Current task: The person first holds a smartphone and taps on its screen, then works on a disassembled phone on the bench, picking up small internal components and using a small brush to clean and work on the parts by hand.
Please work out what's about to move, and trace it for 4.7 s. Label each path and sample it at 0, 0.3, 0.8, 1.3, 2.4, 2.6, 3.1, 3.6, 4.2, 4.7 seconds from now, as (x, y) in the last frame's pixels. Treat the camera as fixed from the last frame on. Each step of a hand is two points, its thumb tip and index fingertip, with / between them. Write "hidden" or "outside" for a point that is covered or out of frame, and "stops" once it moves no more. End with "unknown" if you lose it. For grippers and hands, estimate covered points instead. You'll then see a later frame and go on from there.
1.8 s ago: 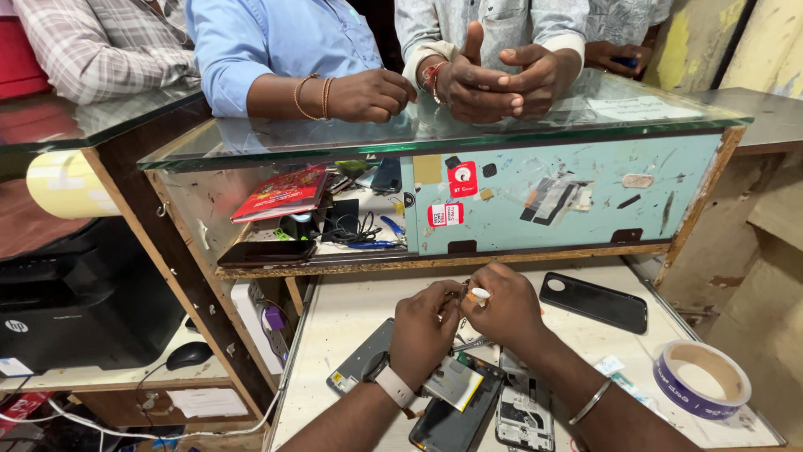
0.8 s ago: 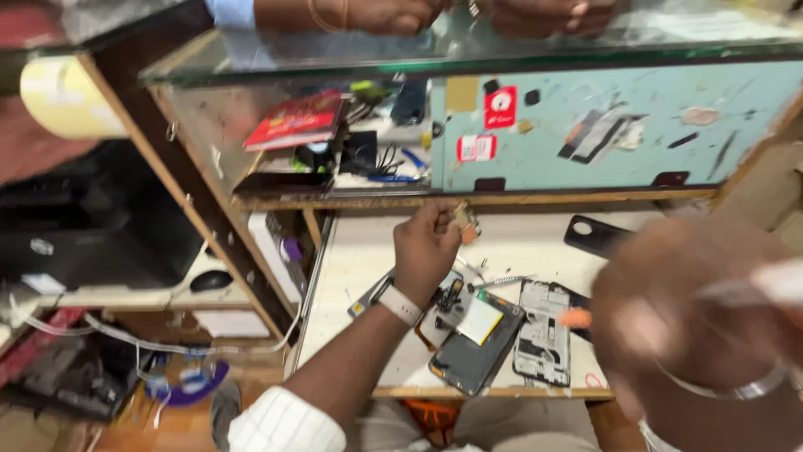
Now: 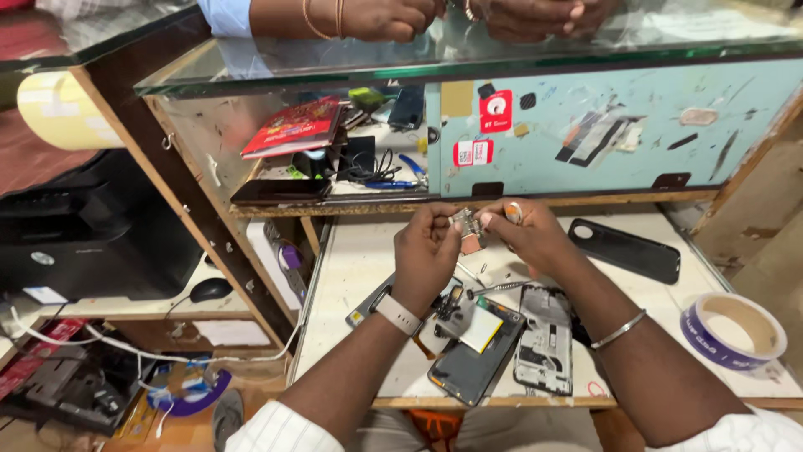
small phone circuit board with copper patch: (468, 230) (462, 229) (431, 224) (433, 225) (432, 224) (440, 227) (446, 229) (444, 228) stops
orange and white slim tool: (513, 213) (524, 227) (541, 249) hidden (561, 267) stops
thin silver pen-like tool: (470, 276) (470, 276) (470, 276) (470, 276) (528, 196) (526, 220) (513, 220) (510, 219) stops
left hand: (458, 225)/(453, 212) (455, 227)/(450, 209) (432, 223)/(426, 207) (434, 222)/(426, 207) (432, 220)/(427, 204) (437, 221)/(432, 206) stops
right hand: (484, 218)/(480, 220) (500, 205)/(503, 202) (488, 261)/(480, 247) (516, 290)/(506, 285) (490, 213)/(493, 214) (481, 219)/(486, 211) (474, 226)/(473, 218) (474, 224)/(472, 217) (471, 230)/(466, 219) (470, 229)/(464, 219)

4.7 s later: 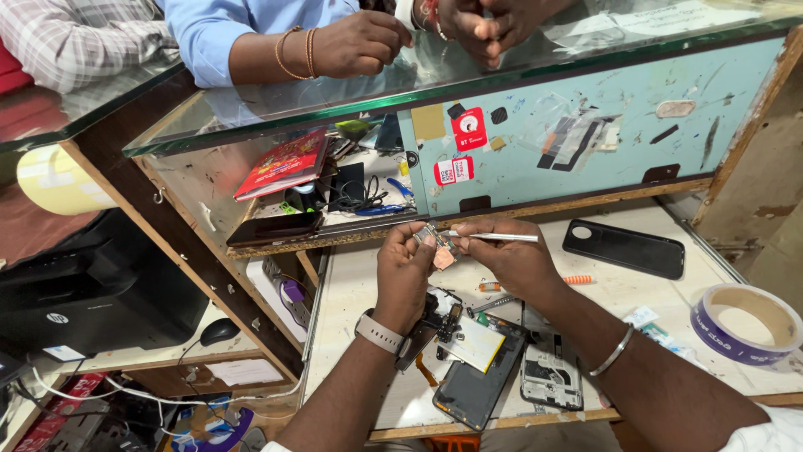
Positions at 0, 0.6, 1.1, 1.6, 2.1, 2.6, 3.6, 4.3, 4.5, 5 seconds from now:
small phone circuit board with copper patch: (437, 245) (439, 245) (438, 246) (439, 245) (440, 245) (453, 245) (463, 253) (464, 253) (464, 252) (457, 252)
thin silver pen-like tool: (496, 236) (496, 235) (493, 232) (493, 231) (505, 209) (470, 228) (463, 244) (466, 243) (473, 241) (602, 132)
left hand: (433, 239)/(429, 226) (433, 239)/(428, 227) (434, 238)/(429, 225) (434, 238)/(429, 224) (437, 238)/(431, 226) (453, 248)/(447, 238) (464, 257)/(464, 249) (458, 247)/(453, 249) (454, 246)/(450, 242) (441, 244)/(441, 237)
right hand: (467, 244)/(461, 234) (467, 242)/(461, 232) (467, 241)/(461, 231) (469, 239)/(462, 230) (483, 217)/(471, 222) (459, 249)/(466, 241) (469, 254)/(474, 245) (474, 260)/(482, 249) (476, 252)/(482, 244) (640, 153)/(534, 150)

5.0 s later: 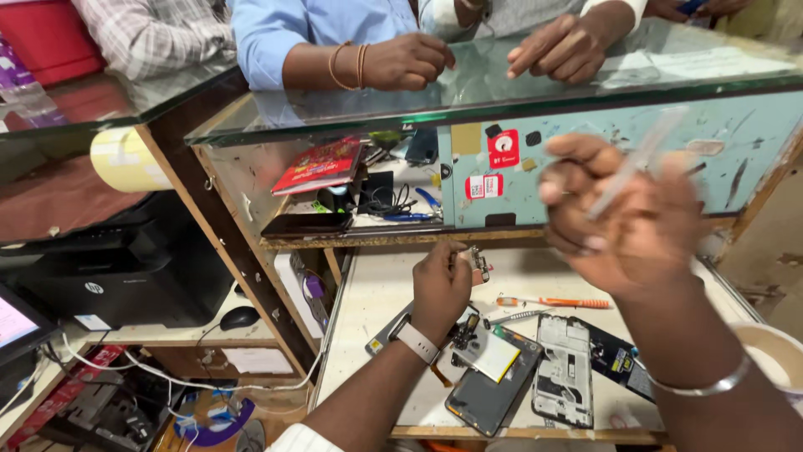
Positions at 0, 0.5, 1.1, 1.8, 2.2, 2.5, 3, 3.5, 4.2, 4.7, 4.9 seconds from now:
thin silver pen-like tool: (634, 163) (506, 236) (503, 243) (499, 251) (498, 250) (494, 256) (480, 263) (482, 267) (545, 240) (526, 253) (528, 251)
left hand: (461, 256)/(461, 249) (457, 253)/(458, 245) (457, 251)/(457, 245) (470, 256)/(471, 249) (480, 269)/(477, 251) (481, 268)/(477, 252) (477, 268)/(477, 248) (475, 270)/(475, 246) (462, 251)/(459, 239) stops
right hand: (668, 186)/(565, 173) (500, 247)/(499, 238) outside/(704, 339) (484, 265)/(485, 263) (487, 261)/(483, 261) (484, 265)/(482, 259) (489, 271)/(485, 246) (487, 267)/(485, 255) (532, 225)/(514, 247) (490, 261)/(490, 251) (492, 257)/(491, 248)

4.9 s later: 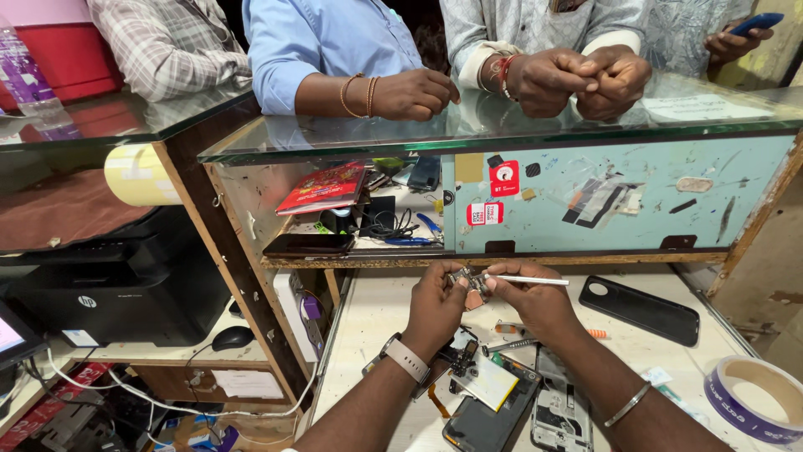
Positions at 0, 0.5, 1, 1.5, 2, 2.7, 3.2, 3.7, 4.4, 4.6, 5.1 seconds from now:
thin silver pen-like tool: (526, 280) (618, 260) (555, 266) (538, 277) (529, 285) (524, 286) (526, 283) stops
right hand: (491, 284)/(489, 275) (594, 255)/(570, 235) (513, 255)/(502, 244) (499, 284)/(497, 276) (490, 288)/(490, 279) (486, 290)/(485, 280) (490, 290)/(487, 281) stops

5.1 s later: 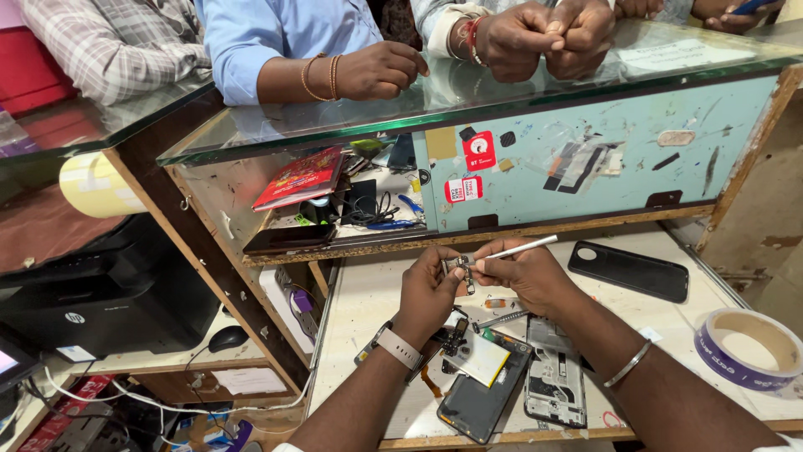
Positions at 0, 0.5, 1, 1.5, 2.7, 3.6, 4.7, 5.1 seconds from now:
thin silver pen-like tool: (517, 250) (512, 250) (509, 253) (504, 258) (501, 283) (508, 261) (497, 279) (492, 284)
left hand: (462, 271)/(458, 261) (455, 269)/(453, 256) (455, 269)/(452, 257) (455, 269)/(451, 255) (454, 260)/(451, 247) (453, 261)/(450, 247) (462, 269)/(460, 245) (466, 279)/(456, 233)

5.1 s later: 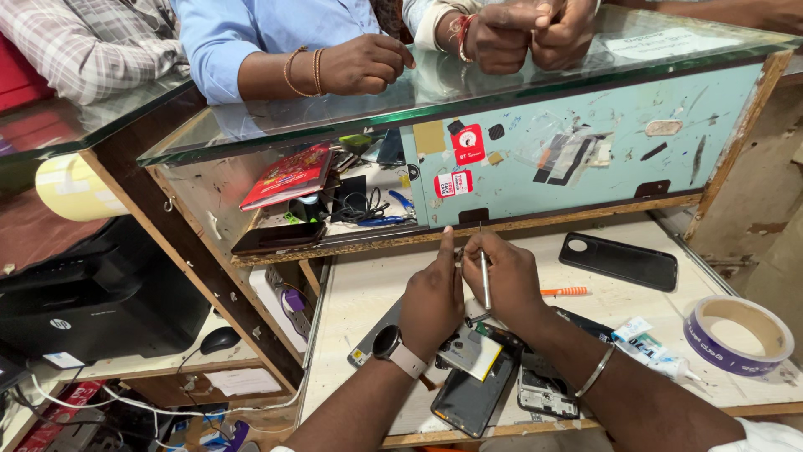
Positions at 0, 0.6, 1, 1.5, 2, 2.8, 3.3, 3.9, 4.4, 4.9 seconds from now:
thin silver pen-like tool: (484, 277) (490, 273) (493, 272) (507, 271) (509, 250) (509, 245) (511, 237) (520, 237) (520, 264) (515, 264)
left hand: (458, 273)/(447, 227) (460, 279)/(439, 224) (445, 259)/(418, 220) (449, 260)/(432, 226) (444, 256)/(447, 242) (448, 256)/(447, 243) (449, 259)/(449, 246) (452, 251)/(449, 239) (459, 259)/(455, 242) (449, 253)/(448, 235)
right hand: (465, 259)/(471, 252) (468, 258)/(471, 252) (471, 259)/(468, 250) (473, 246)/(471, 232) (468, 256)/(468, 245) (468, 251)/(469, 247) (473, 246)/(469, 248) (477, 245)/(472, 248) (483, 247)/(480, 234) (473, 261)/(469, 247)

